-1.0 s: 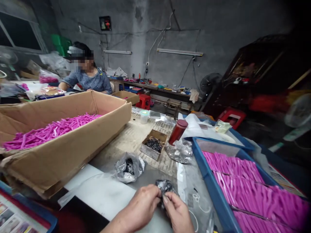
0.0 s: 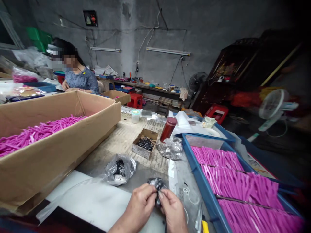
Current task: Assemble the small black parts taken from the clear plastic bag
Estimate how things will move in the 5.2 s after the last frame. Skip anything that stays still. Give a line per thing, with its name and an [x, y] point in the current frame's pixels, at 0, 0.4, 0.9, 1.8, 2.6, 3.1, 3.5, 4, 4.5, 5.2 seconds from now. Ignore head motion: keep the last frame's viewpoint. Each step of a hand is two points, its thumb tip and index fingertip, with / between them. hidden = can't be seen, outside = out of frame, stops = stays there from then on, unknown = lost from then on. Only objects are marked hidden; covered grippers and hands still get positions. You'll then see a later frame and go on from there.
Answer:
small black part: [158, 190] [149, 184] [149, 187] [153, 191] [158, 195] [159, 195] [159, 197] [158, 195] [142, 151] hidden
left hand: [154, 193]/[158, 200] [147, 184]/[149, 190] [147, 187]/[148, 193] [152, 193]/[152, 197] [157, 195]/[156, 200] [158, 197]/[157, 202] [158, 200]/[157, 206] [156, 200]/[156, 206] [144, 152]/[144, 155] [121, 169]/[124, 174]
right hand: [159, 192]/[158, 196] [163, 190]/[158, 193] [160, 189]/[155, 192] [163, 188]/[163, 194] [162, 196]/[158, 191] [162, 198]/[161, 193] [160, 200]/[160, 194] [159, 197]/[159, 190] [164, 194]/[163, 188] [166, 198]/[163, 194]

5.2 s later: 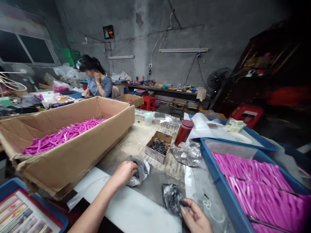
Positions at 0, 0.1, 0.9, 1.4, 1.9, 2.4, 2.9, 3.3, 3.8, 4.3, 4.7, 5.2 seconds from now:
small black part: hidden hidden hidden [160, 188] [174, 202] [174, 203] [174, 200] [175, 200] [173, 200] [163, 192] [163, 193] [166, 197]
left hand: [136, 170]/[138, 174] [136, 172]/[138, 176] [134, 170]/[136, 174] [159, 189]/[157, 194] [171, 205]/[171, 211] [172, 204]/[173, 211] [175, 204]/[177, 203] [176, 203]/[178, 207] [174, 201]/[168, 205] [165, 193]/[161, 197] [164, 194]/[162, 199] [168, 199]/[165, 204]
right hand: [182, 206]/[179, 202] [181, 206]/[178, 201] [180, 209]/[178, 204] [174, 203]/[170, 202] [174, 203]/[172, 206] [175, 202]/[174, 207] [175, 202]/[173, 206] [177, 199]/[175, 205] [177, 197]/[177, 204] [177, 196]/[171, 196] [176, 196]/[170, 197] [178, 199]/[172, 193]

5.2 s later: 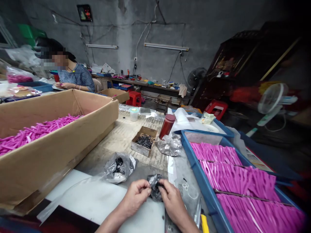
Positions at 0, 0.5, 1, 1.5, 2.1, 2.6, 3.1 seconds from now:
small black part: [151, 188] [154, 190] [155, 191] [157, 193] stops
left hand: [152, 190]/[150, 195] [154, 191]/[152, 195] [155, 192]/[153, 196] [158, 194]/[156, 198] [158, 191]/[155, 195] stops
right hand: [161, 188]/[156, 184] [161, 191]/[156, 184] [160, 190]/[160, 191] [162, 190]/[162, 192] [160, 192]/[159, 197] stops

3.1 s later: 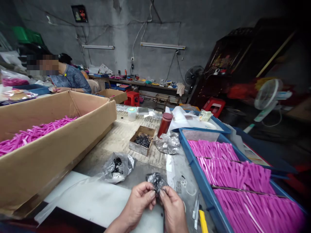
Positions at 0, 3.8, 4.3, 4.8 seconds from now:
left hand: [156, 192]/[155, 193] [122, 172]/[123, 169] [118, 166]/[121, 170] [117, 165]/[122, 169]

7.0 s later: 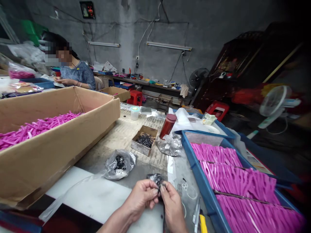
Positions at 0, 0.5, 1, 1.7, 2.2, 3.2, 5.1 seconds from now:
left hand: [161, 190]/[158, 191] [158, 189]/[157, 191] [158, 188]/[157, 189] [160, 189]/[157, 192] [159, 191]/[156, 192] [160, 191]/[157, 196] [128, 154]/[129, 159]
right hand: [160, 185]/[159, 188] [159, 188]/[157, 193] [160, 187]/[157, 193] [161, 189]/[159, 194] [163, 191]/[159, 194] [164, 190]/[159, 192] unknown

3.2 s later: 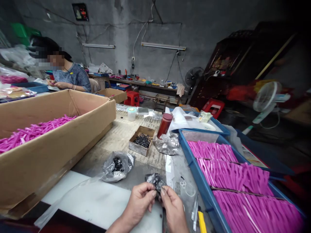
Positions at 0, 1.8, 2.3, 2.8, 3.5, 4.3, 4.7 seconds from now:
small black part: hidden hidden hidden hidden [130, 171] [144, 181] [148, 185]
left hand: [157, 191]/[155, 196] [125, 156]/[126, 160] [118, 169]/[121, 170] [119, 165]/[121, 169] [129, 174]/[129, 174] [145, 184]/[146, 182] [150, 188]/[151, 186]

